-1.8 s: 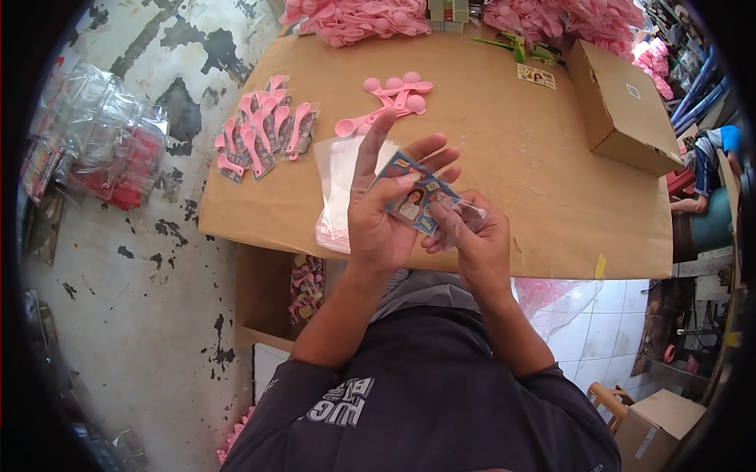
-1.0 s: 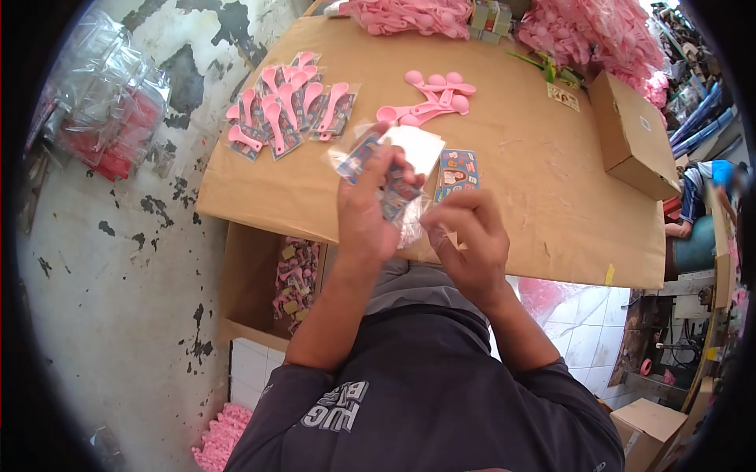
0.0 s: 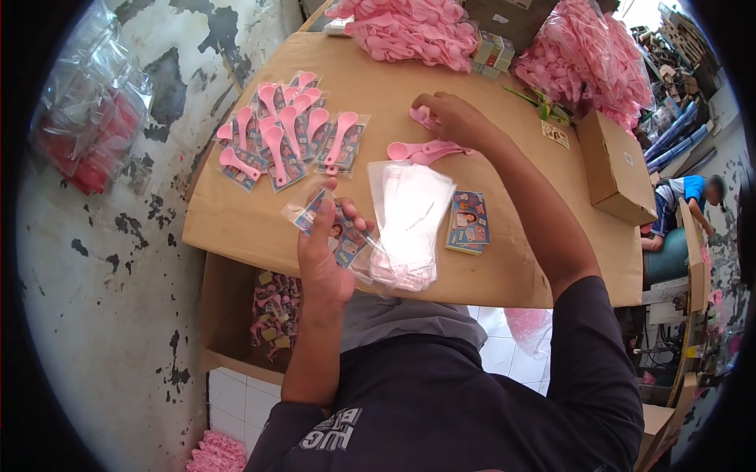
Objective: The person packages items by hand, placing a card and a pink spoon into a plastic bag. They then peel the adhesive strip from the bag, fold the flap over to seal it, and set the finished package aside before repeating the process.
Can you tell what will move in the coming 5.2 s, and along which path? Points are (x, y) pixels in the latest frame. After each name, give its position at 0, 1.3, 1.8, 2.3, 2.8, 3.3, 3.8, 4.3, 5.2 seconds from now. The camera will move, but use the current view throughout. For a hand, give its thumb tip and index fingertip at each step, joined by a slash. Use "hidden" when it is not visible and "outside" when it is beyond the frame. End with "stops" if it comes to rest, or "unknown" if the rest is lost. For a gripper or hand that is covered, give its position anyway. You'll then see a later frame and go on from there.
clear plastic bag: (337, 234) (327, 199) (383, 197) (402, 197) (421, 216) (443, 243) stops
blue printed card with yellow-green back: (333, 229) (317, 196) (377, 192) (394, 193) (414, 216) (435, 226) (453, 245) (449, 256) (446, 247)
pink plastic spoon: (425, 117) (492, 176) (424, 228) (430, 217) (409, 207) (428, 218) (445, 216) (451, 237) (443, 223)
left hand: (324, 198)/(332, 180) (287, 169)/(292, 145) (350, 159)/(361, 137) (373, 169)/(383, 143) (401, 183)/(419, 160) (429, 180)/(460, 172) (465, 224)/(462, 197) (454, 238)/(450, 190) (452, 220)/(452, 208)
right hand: (429, 114)/(422, 107) (521, 187)/(523, 181) (473, 227)/(465, 216) (481, 226)/(482, 223) (453, 237)/(464, 219) (476, 232)/(467, 211) (466, 233)/(477, 197) (475, 205)/(480, 187) (497, 219)/(490, 211)

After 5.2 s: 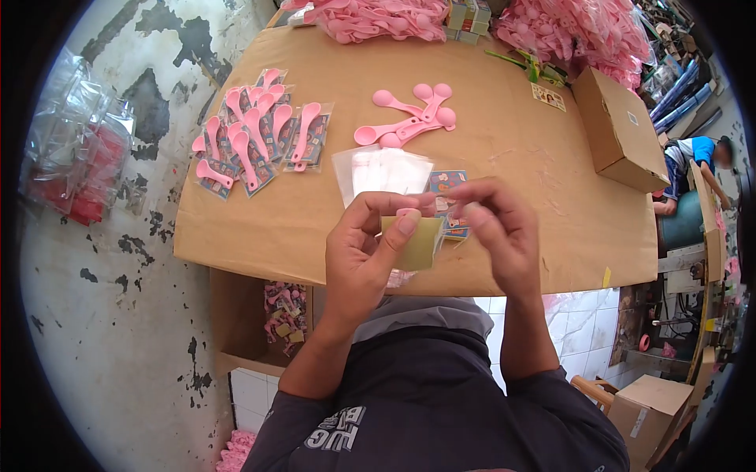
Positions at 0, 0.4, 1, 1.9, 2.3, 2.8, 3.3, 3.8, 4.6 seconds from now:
clear plastic bag: (413, 236) (431, 242) (425, 255) (271, 194) (279, 200) stops
blue printed card with yellow-green back: (411, 241) (430, 248) (425, 258) (270, 195) (280, 203) stops
pink plastic spoon: (408, 214) (425, 215) (417, 221) (268, 195) (277, 197) stops
left hand: (410, 211)/(412, 197) (405, 219)/(411, 202) (407, 235)/(397, 202) (261, 212)/(263, 191) (247, 225)/(266, 192) (252, 227)/(268, 195) (252, 227)/(268, 194) (231, 235)/(231, 199) outside
right hand: (468, 204)/(459, 195) (461, 209)/(450, 204) (448, 231)/(443, 218) (560, 186)/(570, 160) (548, 176)/(581, 143) (479, 224)/(479, 184) (480, 265)/(475, 217) (520, 235)/(527, 195) (522, 130)/(522, 114)

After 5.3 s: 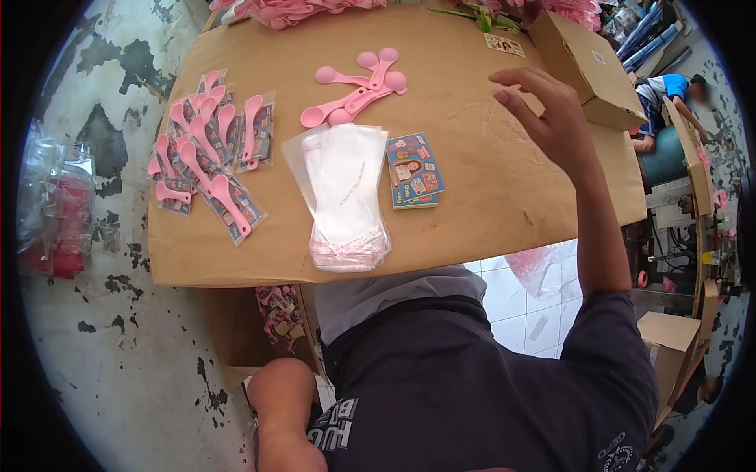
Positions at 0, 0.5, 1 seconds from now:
right hand: (500, 89)/(503, 80) (497, 146)/(488, 123) (489, 155)/(476, 137)

